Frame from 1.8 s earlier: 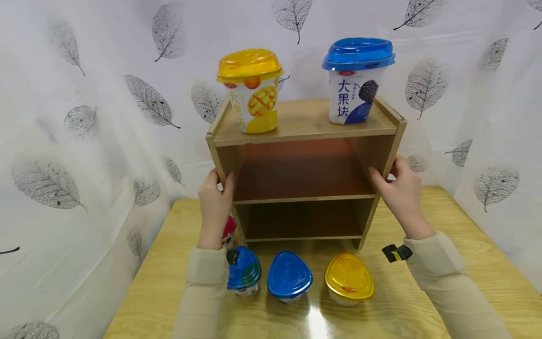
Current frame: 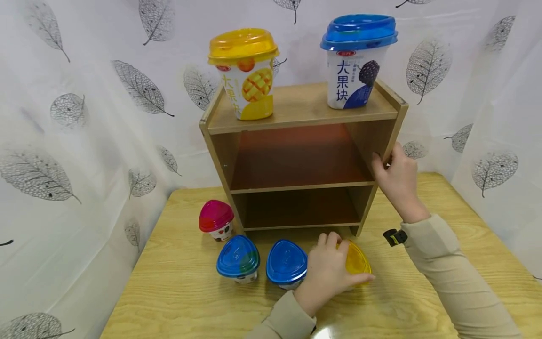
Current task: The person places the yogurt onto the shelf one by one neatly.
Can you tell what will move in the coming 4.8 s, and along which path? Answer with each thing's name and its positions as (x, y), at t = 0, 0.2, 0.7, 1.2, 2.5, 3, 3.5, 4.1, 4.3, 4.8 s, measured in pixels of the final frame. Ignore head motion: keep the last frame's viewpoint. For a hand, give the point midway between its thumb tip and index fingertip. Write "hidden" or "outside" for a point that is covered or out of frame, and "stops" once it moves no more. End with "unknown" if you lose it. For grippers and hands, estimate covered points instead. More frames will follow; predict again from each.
mango yogurt cup with yellow lid: (351, 265) (350, 264) (346, 263) (346, 262) (342, 258) (342, 255) stops
left hand: (360, 263) (359, 261) (355, 260) (356, 257) (352, 253) (353, 247) (347, 248) (347, 242) (346, 248) (338, 255)

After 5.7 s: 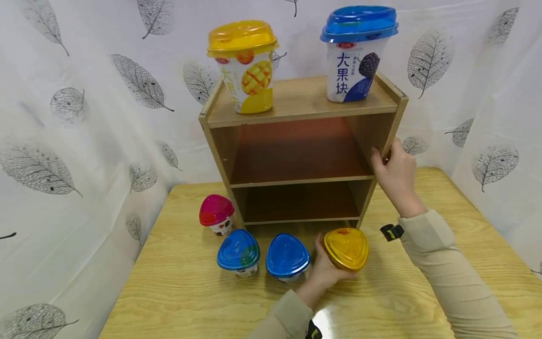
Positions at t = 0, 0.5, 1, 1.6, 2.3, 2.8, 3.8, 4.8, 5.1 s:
mango yogurt cup with yellow lid: (346, 250) (345, 250) (351, 248) (349, 229) (275, 171) (253, 156) (254, 154) (256, 152) (257, 151)
left hand: (339, 252) (342, 253) (350, 251) (348, 231) (280, 181) (257, 163) (253, 160) (248, 164) (248, 162)

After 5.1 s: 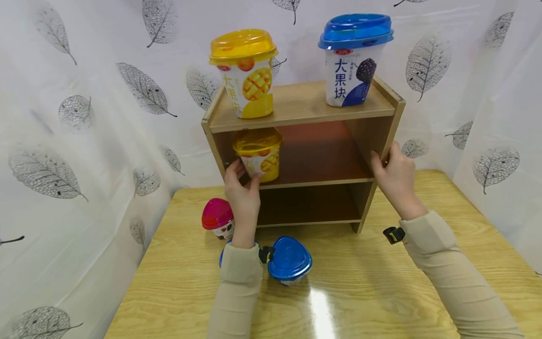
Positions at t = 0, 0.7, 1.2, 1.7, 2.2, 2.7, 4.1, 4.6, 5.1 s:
blackberry yogurt cup with blue lid: (290, 261) (290, 261) (290, 261) (290, 261) (291, 261) (294, 257) (296, 252) (298, 252) (301, 254)
left hand: (250, 166) (247, 172) (287, 216) (289, 238) (294, 248) (303, 248) (306, 239) (309, 242) (314, 246)

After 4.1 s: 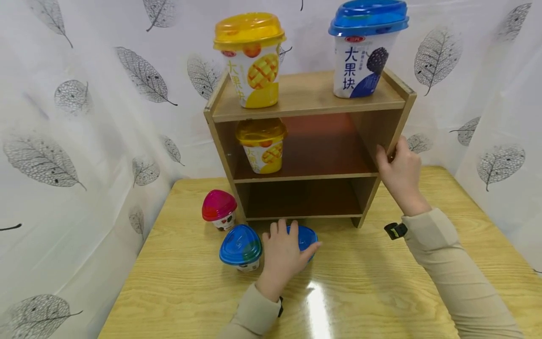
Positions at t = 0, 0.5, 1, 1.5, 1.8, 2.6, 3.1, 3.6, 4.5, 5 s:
left hand: (307, 234) (311, 237) (316, 240) (316, 244) (311, 238) (305, 238) (302, 231) (302, 234) (299, 236) (294, 237)

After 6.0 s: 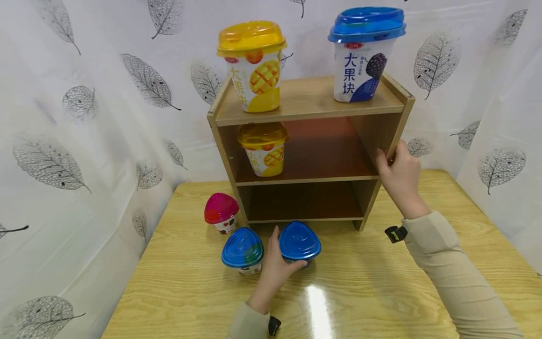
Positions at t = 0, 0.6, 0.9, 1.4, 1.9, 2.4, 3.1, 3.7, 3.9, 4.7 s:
blackberry yogurt cup with blue lid: (299, 245) (299, 245) (299, 245) (299, 245) (299, 245) (299, 245) (303, 236) (305, 219) (307, 213) (318, 193)
left hand: (291, 243) (290, 249) (291, 250) (292, 250) (294, 250) (295, 248) (298, 240) (302, 223) (303, 218) (313, 201)

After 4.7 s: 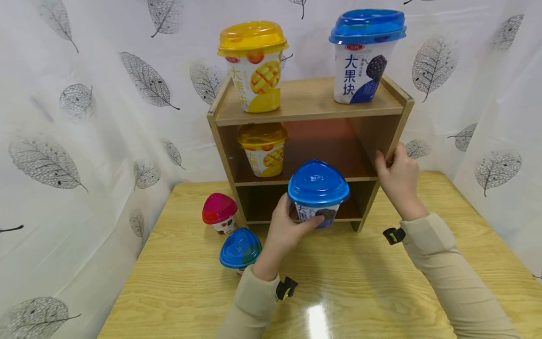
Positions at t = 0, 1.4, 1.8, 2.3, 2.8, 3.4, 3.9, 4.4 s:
blackberry yogurt cup with blue lid: (318, 194) (326, 153) (326, 151) (330, 151) (338, 148) (341, 147) (344, 144) (345, 144)
left hand: (313, 201) (319, 163) (319, 162) (319, 161) (326, 155) (330, 154) (333, 149) (335, 148)

